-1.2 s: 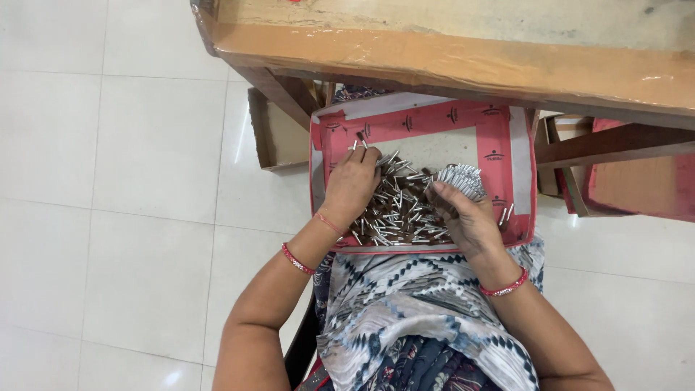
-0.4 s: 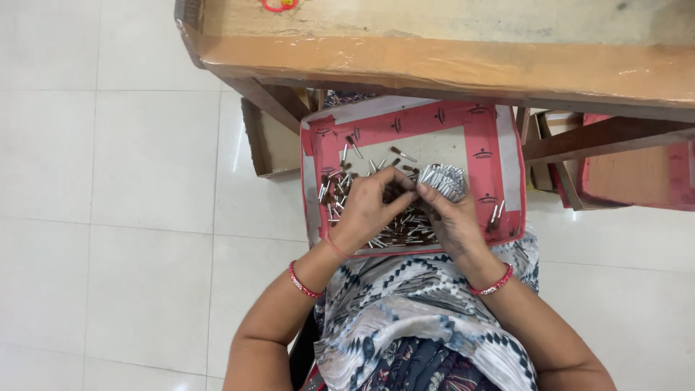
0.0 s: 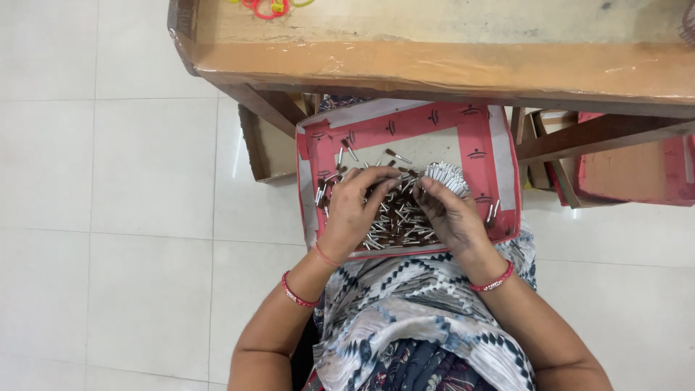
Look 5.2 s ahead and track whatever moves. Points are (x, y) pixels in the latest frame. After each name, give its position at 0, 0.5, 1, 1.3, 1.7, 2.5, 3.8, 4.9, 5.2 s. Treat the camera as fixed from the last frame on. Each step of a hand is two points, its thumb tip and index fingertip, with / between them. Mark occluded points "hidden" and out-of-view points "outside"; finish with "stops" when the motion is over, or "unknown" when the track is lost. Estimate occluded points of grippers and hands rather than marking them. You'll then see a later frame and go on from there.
bundle of small brown-bristled brushes with silver stems: (443, 181) (437, 183) (437, 187) (435, 198) (431, 211) (448, 183) (486, 123) (422, 177) (423, 180)
thin reddish-brown rubber band: hidden hidden hidden hidden hidden hidden (413, 141) (420, 180) hidden
left hand: (393, 185)/(396, 172) (418, 175)/(415, 164) (430, 227)/(434, 159) (428, 232)/(444, 173) (424, 235)/(450, 196) (355, 24)/outside (405, 145)/(416, 114) (436, 225)/(411, 145) (443, 214)/(415, 145)
right hand: (430, 183)/(431, 177) (423, 191)/(423, 176) (423, 197)/(418, 186) (420, 204)/(415, 186) (412, 215)/(411, 191) (423, 201)/(430, 180) (449, 133)/(469, 88) (406, 190)/(429, 153) (411, 188)/(425, 156)

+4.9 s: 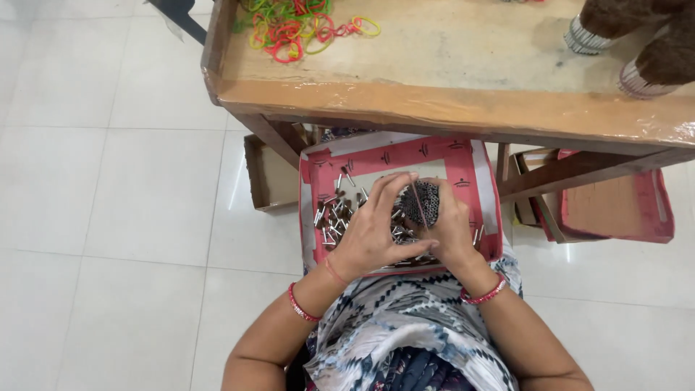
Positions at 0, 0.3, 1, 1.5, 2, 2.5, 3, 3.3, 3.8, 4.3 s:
bundle of small brown-bristled brushes with silver stems: (420, 203) (422, 205) (435, 195) (426, 214) (434, 219) (470, 77) (463, 61) (467, 49) (473, 31) (460, 56)
left hand: (433, 245)/(411, 172) (439, 235)/(415, 173) (396, 206)/(412, 172) (417, 237)/(440, 193) (425, 243)/(448, 208) (459, 110)/(466, 45) (474, 32)/outside (509, 55)/(488, 54) (486, 61)/(492, 12) (457, 90)/(477, 5)
right hand: (406, 215)/(427, 182) (410, 214)/(423, 184) (410, 212)/(418, 189) (403, 229)/(407, 201) (414, 230)/(412, 189) (470, 108)/(478, 58) (490, 75)/(505, 2) (560, 48)/(562, 38) (552, 55)/(558, 41) (492, 88)/(490, 44)

